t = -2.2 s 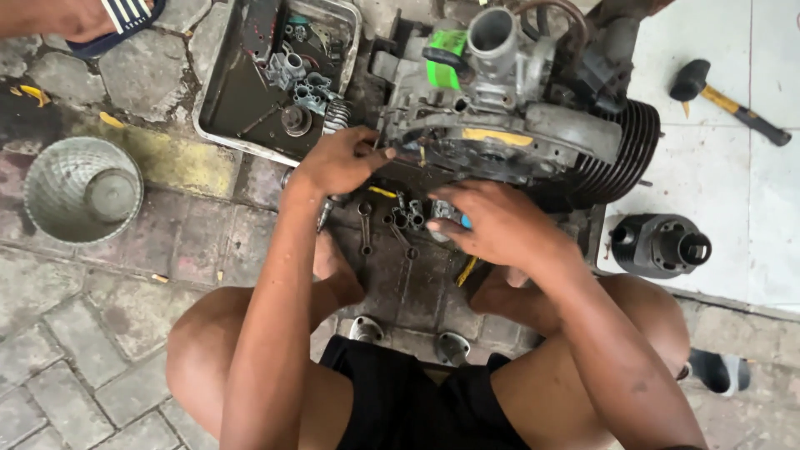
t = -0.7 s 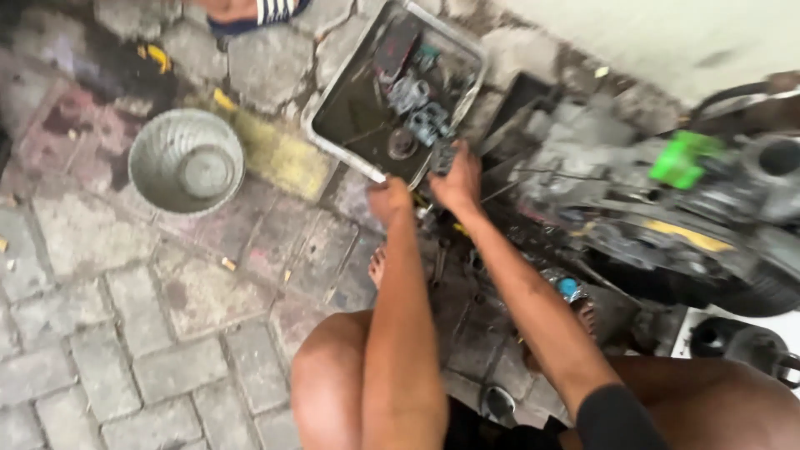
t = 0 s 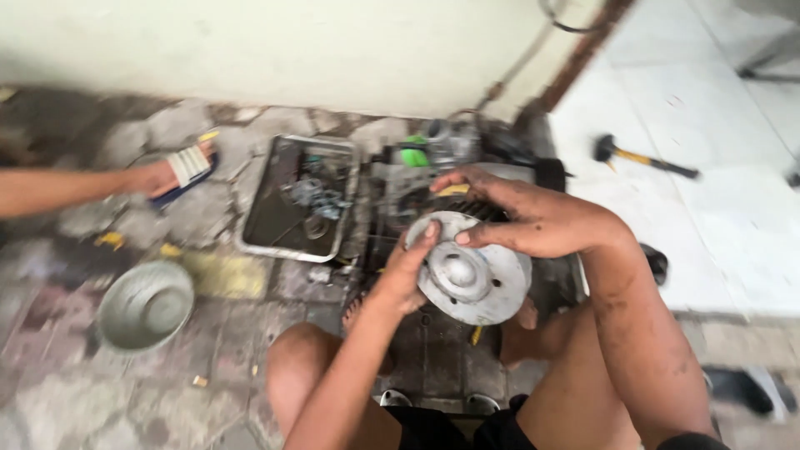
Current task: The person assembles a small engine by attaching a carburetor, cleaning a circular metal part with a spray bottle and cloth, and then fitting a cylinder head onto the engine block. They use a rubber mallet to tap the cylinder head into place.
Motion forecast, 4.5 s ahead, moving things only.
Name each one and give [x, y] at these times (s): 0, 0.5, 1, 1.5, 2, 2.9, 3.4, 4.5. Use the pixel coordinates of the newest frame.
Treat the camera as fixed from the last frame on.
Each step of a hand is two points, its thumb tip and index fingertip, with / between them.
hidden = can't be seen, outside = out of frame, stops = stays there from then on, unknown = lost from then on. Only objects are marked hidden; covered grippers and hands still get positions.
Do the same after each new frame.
round finned silver cylinder head: [468, 266] [507, 254] [428, 270] [428, 268] [457, 255] [494, 234] [464, 230] [363, 244]
clear plastic bottle with blue cap: hidden hidden hidden [493, 275] [570, 208] [578, 179] [569, 194] [459, 292]
left hand: [441, 223]/[450, 217] [482, 225]/[479, 234] [422, 239]/[381, 256] [412, 244]/[384, 253] [439, 252]/[431, 243] [465, 233]/[463, 219] [439, 228]/[416, 235] [307, 247]/[329, 243]
right hand: [458, 221]/[442, 165] [546, 177]/[502, 187] [443, 313]/[449, 313] [472, 290]/[487, 279] [574, 199]/[545, 207] [578, 177]/[563, 177] [544, 163]/[547, 178] [450, 299]/[473, 280]

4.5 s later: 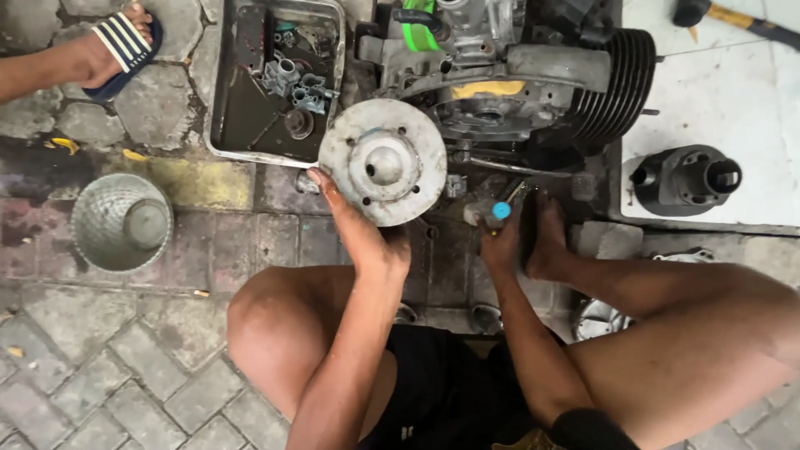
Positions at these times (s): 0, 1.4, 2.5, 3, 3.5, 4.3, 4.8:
round finned silver cylinder head: [382, 162] [432, 202] [427, 210] [428, 228] [435, 197] [430, 195] [434, 188]
clear plastic bottle with blue cap: [490, 211] [517, 199] stops
left hand: [304, 164]/[338, 153] [395, 181]/[403, 198] [411, 201]/[359, 212] [418, 220]/[361, 223] [437, 215]/[409, 209] [417, 209]/[391, 191] [407, 188]/[388, 183]
right hand: [478, 217]/[508, 199] [427, 282]/[415, 215] [435, 304]/[455, 196] [442, 318]/[458, 213] [464, 333]/[460, 221] [429, 313]/[446, 206] [436, 325]/[444, 238]

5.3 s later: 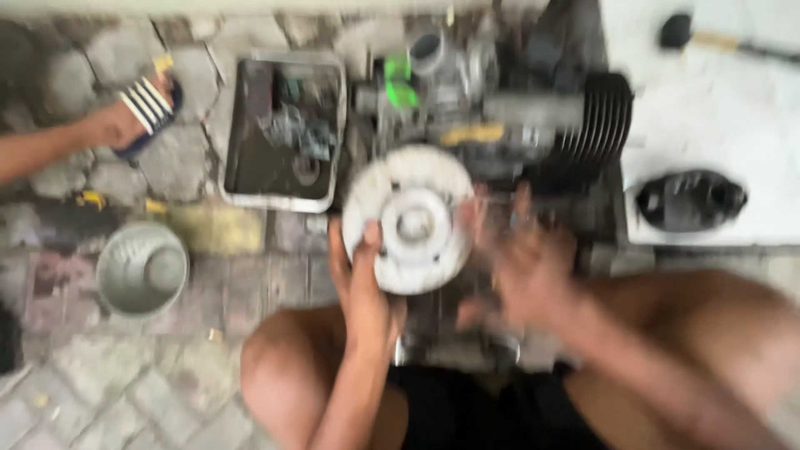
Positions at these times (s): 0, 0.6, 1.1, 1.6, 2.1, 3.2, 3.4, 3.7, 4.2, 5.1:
round finned silver cylinder head: [409, 220] [417, 255] [448, 269] [469, 269] [492, 239] [512, 282] [510, 274] [495, 281] [482, 219] [427, 238]
clear plastic bottle with blue cap: [514, 227] [514, 227] [514, 227] [514, 227] [514, 227] [514, 227] [514, 227] [514, 227] [514, 227] [488, 231]
left hand: [371, 227]/[355, 205] [385, 239]/[373, 221] [423, 244]/[415, 203] [447, 246]/[436, 207] [450, 222]/[441, 210] [505, 365]/[527, 237] [518, 326]/[506, 241] [489, 302]/[476, 242] [452, 223]/[423, 187] [424, 240]/[398, 234]
right hand: [456, 318]/[468, 213] [477, 360]/[465, 263] [484, 377]/[474, 261] [461, 400]/[453, 289] [461, 426]/[439, 309] [537, 367]/[519, 251] [547, 302]/[511, 242] [669, 124]/[601, 122] [521, 361]/[514, 274] [470, 240]/[486, 230]

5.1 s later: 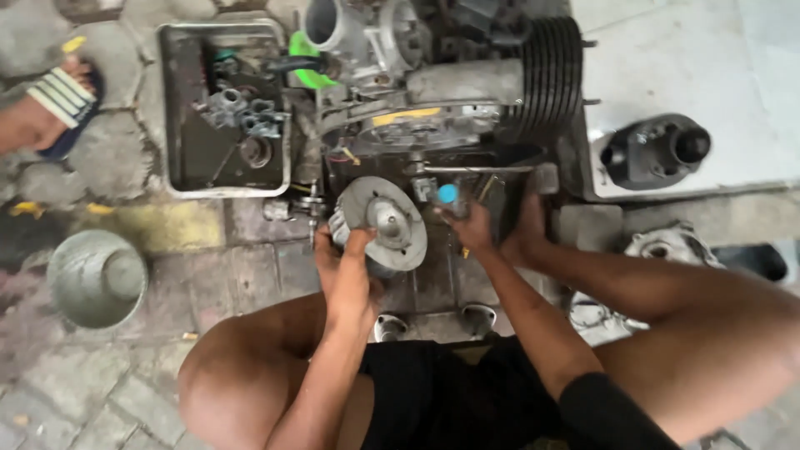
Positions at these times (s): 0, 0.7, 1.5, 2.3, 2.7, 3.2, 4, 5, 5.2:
round finned silver cylinder head: [379, 224] [423, 234] [414, 236] [384, 209] [371, 203] [365, 196] [386, 195] [520, 187] [542, 191]
clear plastic bottle with blue cap: [451, 202] [637, 181] [639, 163] [653, 175] [645, 173] [569, 144] [465, 221] hidden hidden
left hand: [374, 227]/[348, 221] [394, 223]/[378, 211] [402, 225]/[382, 205] [392, 216]/[357, 202] [383, 217]/[343, 200] [336, 210]/[312, 189] [344, 207]/[337, 199] [429, 190]/[456, 137] [426, 215]/[455, 165]
right hand: [435, 213]/[451, 200] [565, 176]/[557, 205] [574, 177]/[557, 213] [598, 175]/[561, 198] [592, 154]/[559, 172] [518, 181]/[558, 135] [445, 226]/[469, 200] [707, 142]/[559, 131] [717, 173]/[581, 144]

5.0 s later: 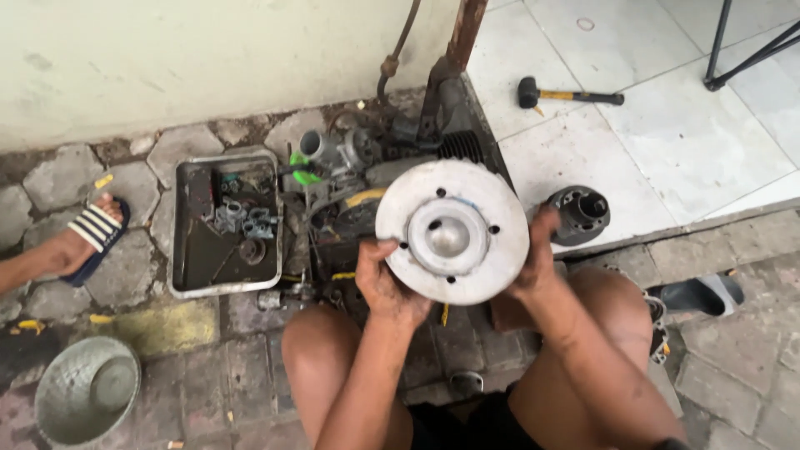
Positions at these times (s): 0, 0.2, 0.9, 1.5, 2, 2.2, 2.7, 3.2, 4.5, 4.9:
round finned silver cylinder head: [451, 233] [470, 235] [520, 223] [491, 210] [494, 209] [481, 228] [451, 225] [469, 220] [516, 171] [569, 152]
left hand: [390, 246]/[406, 207] [394, 270]/[412, 230] [475, 277]/[451, 205] [453, 296]/[404, 230] [386, 226]/[435, 176] [379, 217]/[440, 172] [365, 203]/[425, 198] [327, 221]/[383, 222] [390, 225]/[400, 227] [340, 200]/[333, 195]
right hand: [545, 183]/[463, 190] [558, 200]/[479, 196] [584, 192]/[522, 162] [569, 205]/[526, 167] [546, 235]/[507, 170] [494, 239]/[494, 197] [468, 263]/[473, 216] [437, 302]/[512, 208] [508, 162]/[538, 137] [585, 141]/[602, 104]

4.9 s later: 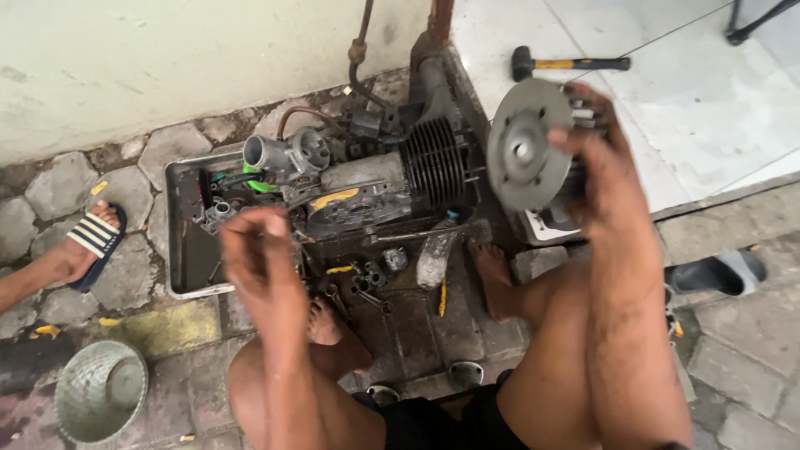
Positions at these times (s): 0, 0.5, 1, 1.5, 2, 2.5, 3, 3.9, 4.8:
round finned silver cylinder head: [538, 145] [514, 132] [494, 147] stops
left hand: [279, 220]/[276, 213] [401, 182]/[396, 171] [399, 168]/[393, 155] [389, 169]/[388, 159] [403, 203]/[401, 197] [402, 251]/[399, 230] [391, 229]/[370, 216] [390, 203]/[389, 213] [393, 213]/[384, 222]
right hand: [550, 133]/[573, 87] [523, 115]/[533, 95] [504, 143]/[506, 111] [487, 146]/[496, 116] [473, 137]/[494, 108] [462, 125]/[506, 107] [462, 125]/[508, 106] [468, 121]/[486, 110] [485, 106]/[481, 114]

